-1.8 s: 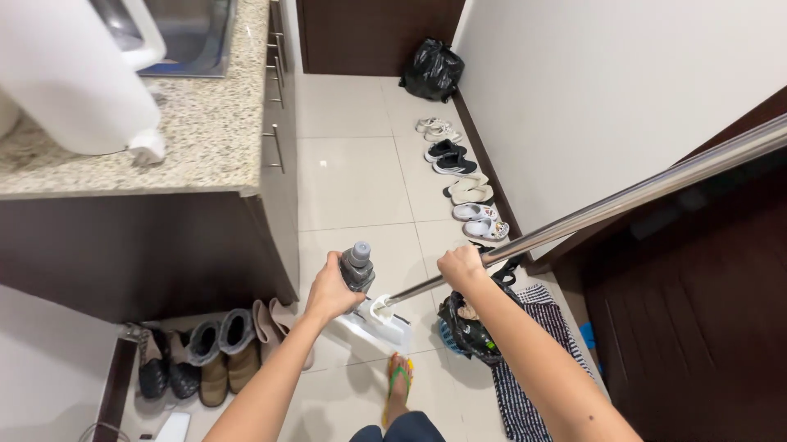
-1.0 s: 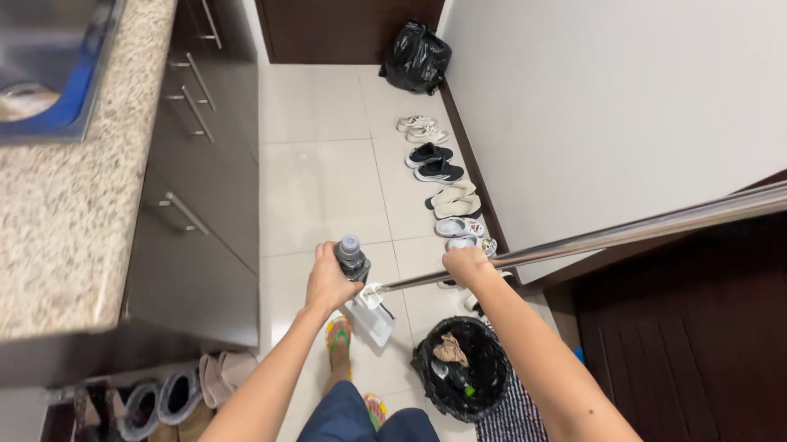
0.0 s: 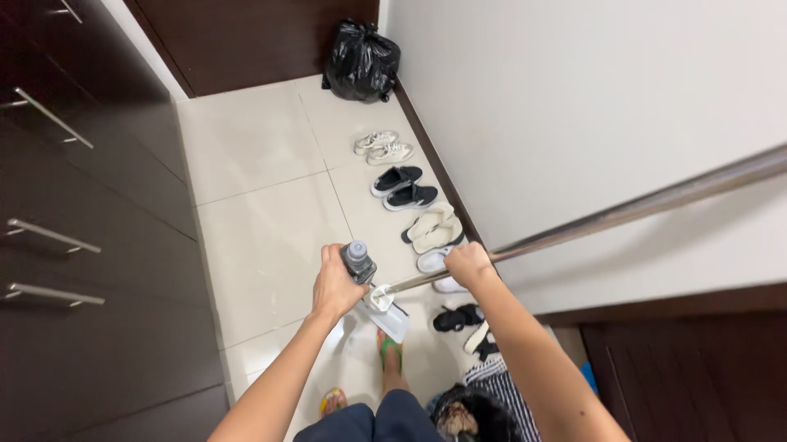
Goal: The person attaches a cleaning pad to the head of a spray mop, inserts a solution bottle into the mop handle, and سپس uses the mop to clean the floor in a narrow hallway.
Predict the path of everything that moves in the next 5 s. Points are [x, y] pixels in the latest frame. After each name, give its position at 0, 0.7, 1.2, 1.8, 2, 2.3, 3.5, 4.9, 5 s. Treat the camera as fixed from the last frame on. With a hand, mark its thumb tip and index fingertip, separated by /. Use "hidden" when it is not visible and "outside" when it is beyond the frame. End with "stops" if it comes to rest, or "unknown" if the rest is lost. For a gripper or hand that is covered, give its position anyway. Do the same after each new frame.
spray mop with steel pole and white flat head: [504, 253] [500, 240] [504, 234] [515, 232] [516, 231] [514, 225] [491, 218] stops
dark translucent solution bottle: [359, 265] [382, 231] [384, 222] [384, 216] [383, 217] [384, 217] [374, 183] [281, 158] [280, 158]
small grey bottle cap: [357, 250] [380, 221] [381, 212] [383, 207] [382, 209] [383, 208] [362, 165] [246, 106] [247, 104]
left hand: [366, 287]/[344, 251] [388, 248]/[369, 218] [389, 237]/[370, 207] [391, 232]/[372, 202] [389, 234]/[371, 204] [392, 235]/[373, 203] [398, 196]/[352, 177] [254, 116]/[255, 107] [255, 114]/[253, 109]
right hand: [458, 266]/[459, 269] [461, 254]/[461, 256] [464, 247]/[463, 249] [473, 240]/[472, 243] [476, 241]/[475, 243] [475, 239]/[476, 236] [369, 208]/[381, 163] [271, 182]/[280, 140] [269, 182]/[280, 142]

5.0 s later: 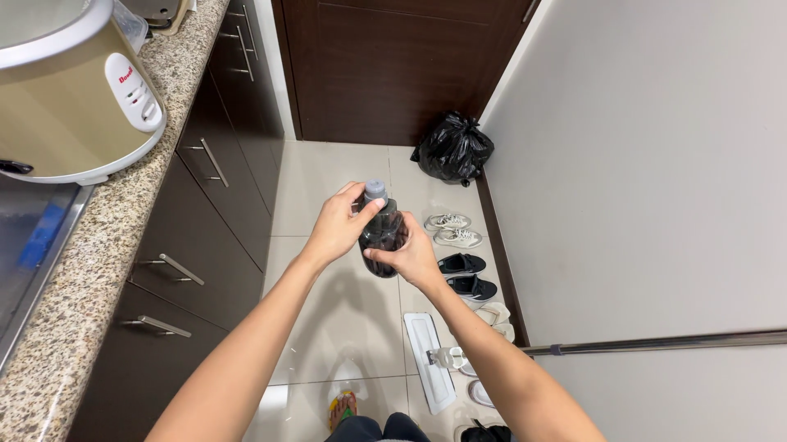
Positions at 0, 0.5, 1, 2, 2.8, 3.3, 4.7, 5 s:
dark translucent solution bottle: [381, 236] [384, 235] [390, 238] [372, 227] [370, 201] [386, 157] [386, 109] [382, 105]
small grey bottle cap: [375, 192] [369, 193] [375, 201] [359, 185] [347, 157] [345, 123] [337, 96] [336, 94]
left hand: [381, 201]/[376, 194] [388, 199]/[360, 199] [367, 210]/[377, 184] [361, 201]/[360, 170] [360, 164]/[345, 160] [356, 127]/[346, 111] [345, 102]/[334, 90] [343, 101]/[336, 88]
right hand: [367, 253]/[384, 222] [366, 253]/[388, 223] [375, 257]/[397, 225] [356, 247]/[381, 216] [359, 221]/[378, 190] [379, 178]/[394, 151] [381, 129]/[396, 104] [378, 125]/[393, 101]

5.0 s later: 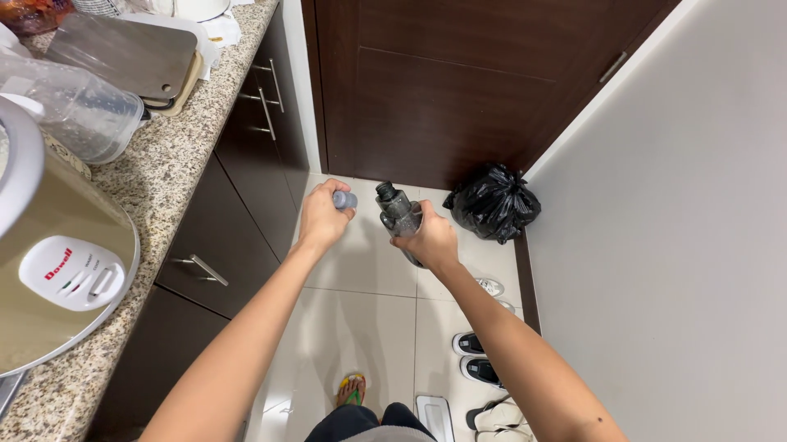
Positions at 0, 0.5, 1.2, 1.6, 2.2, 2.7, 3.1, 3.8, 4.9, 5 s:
dark translucent solution bottle: [400, 217] [381, 208] [375, 206] [377, 208] [384, 210] [397, 223] [406, 227] [401, 224] [417, 233] [413, 233]
small grey bottle cap: [344, 200] [330, 194] [329, 193] [328, 195] [325, 197] [328, 201] [333, 205] [331, 207] [356, 205] [354, 205]
left hand: [352, 210]/[345, 192] [338, 204]/[333, 186] [336, 203]/[330, 185] [335, 205]/[330, 187] [333, 206]/[328, 189] [335, 211]/[330, 194] [341, 215]/[336, 199] [338, 217]/[333, 201] [369, 207]/[356, 201] [366, 208]/[350, 197]
right hand: [391, 244]/[414, 212] [373, 236]/[395, 202] [371, 235]/[389, 202] [375, 237]/[393, 204] [388, 240]/[402, 209] [403, 249]/[414, 217] [412, 254]/[422, 223] [409, 249]/[419, 220] [411, 257]/[434, 231] [409, 259]/[429, 230]

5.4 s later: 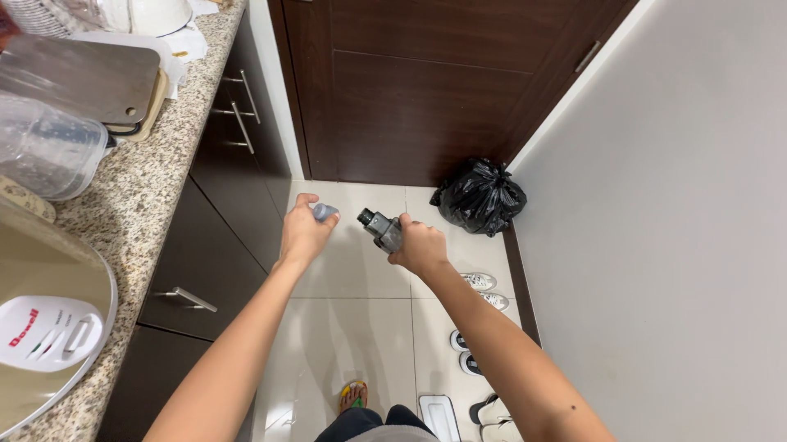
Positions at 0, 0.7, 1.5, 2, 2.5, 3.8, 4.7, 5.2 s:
dark translucent solution bottle: [386, 233] [379, 236] [396, 243] [388, 243] [410, 261] [406, 307] [396, 320] [393, 313]
small grey bottle cap: [325, 212] [307, 217] [351, 219] [355, 222] [382, 236] [356, 290] [364, 302] [360, 297]
left hand: [335, 215]/[313, 197] [318, 223]/[305, 212] [364, 215]/[351, 222] [371, 215]/[353, 225] [394, 257]/[390, 213] [368, 287]/[354, 295] [372, 286]/[347, 307] [374, 290]/[349, 306]
right hand: [393, 260]/[403, 228] [393, 262]/[397, 229] [400, 270]/[414, 239] [391, 271]/[402, 235] [409, 287]/[421, 252] [416, 336]/[419, 295] [401, 349]/[409, 308] [401, 343]/[408, 302]

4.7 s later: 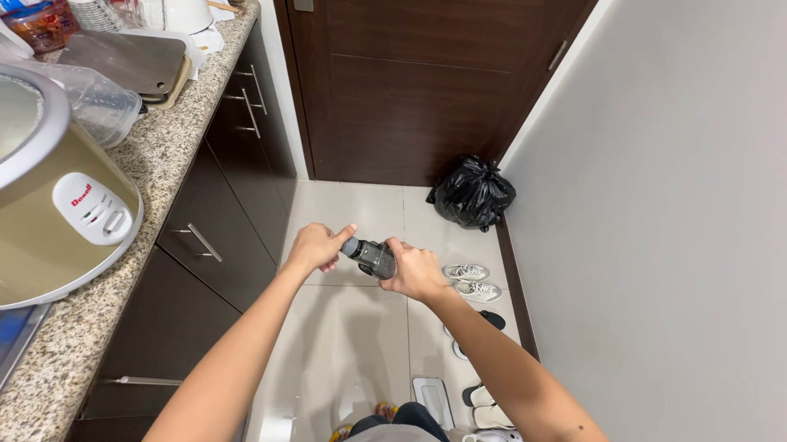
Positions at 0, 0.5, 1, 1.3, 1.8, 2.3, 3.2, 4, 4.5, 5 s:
dark translucent solution bottle: [376, 259] [375, 254] [367, 253] [364, 255] [373, 266] [386, 288] [442, 333] [479, 383] [456, 387] [452, 386]
small grey bottle cap: [349, 247] [346, 242] [337, 234] [335, 240] [343, 243] [361, 263] [419, 305] [453, 358] [417, 359] [411, 365]
left hand: [355, 230]/[336, 254] [356, 234]/[337, 252] [346, 249]/[342, 220] [350, 233]/[332, 248] [358, 248]/[350, 243] [378, 265]/[361, 264] [436, 314]/[420, 307] [471, 390]/[463, 358] [442, 374]/[433, 366] [420, 375]/[413, 353]
right hand: [382, 284]/[388, 249] [382, 280]/[388, 244] [373, 279]/[380, 243] [370, 281]/[376, 244] [374, 293]/[384, 254] [384, 318]/[399, 280] [435, 366]/[453, 323] [470, 414]/[486, 353] [466, 426]/[473, 374] [467, 422]/[461, 371]

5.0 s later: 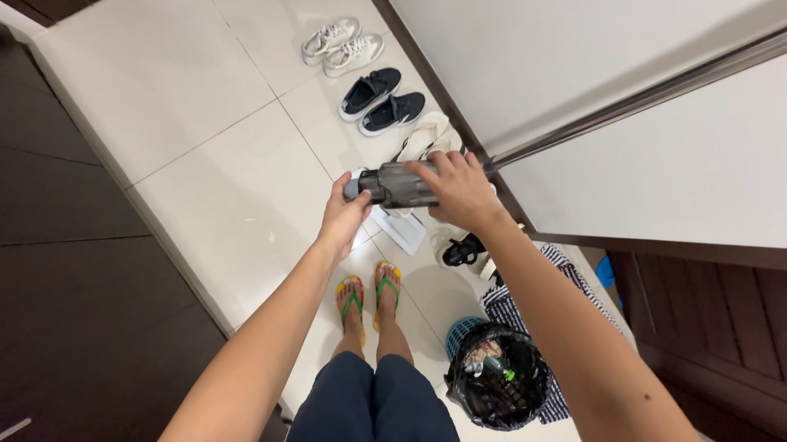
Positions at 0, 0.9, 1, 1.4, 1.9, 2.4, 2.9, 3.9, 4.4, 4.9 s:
spray mop with steel pole and white flat head: [502, 161] [502, 161] [502, 161] [502, 161] [502, 161] [502, 161] [499, 185] [510, 186] stops
dark translucent solution bottle: [406, 184] [406, 210] [410, 216] [416, 220] [418, 220] [417, 218] [411, 223] [409, 219] stops
left hand: [367, 193]/[349, 174] [381, 243]/[379, 220] [384, 243]/[383, 224] [393, 247]/[390, 229] [402, 248]/[398, 231] [408, 232]/[403, 205] [473, 212]/[475, 197] [471, 213]/[477, 195] [472, 213]/[482, 195] [479, 209]/[487, 192]
right hand: [436, 210]/[407, 165] [432, 217]/[413, 196] [435, 226]/[419, 206] [436, 234]/[425, 213] [433, 232]/[419, 216] [421, 228]/[413, 215] [421, 230]/[415, 217] [421, 225]/[415, 212] [421, 225]/[417, 213] [415, 230]/[412, 219]

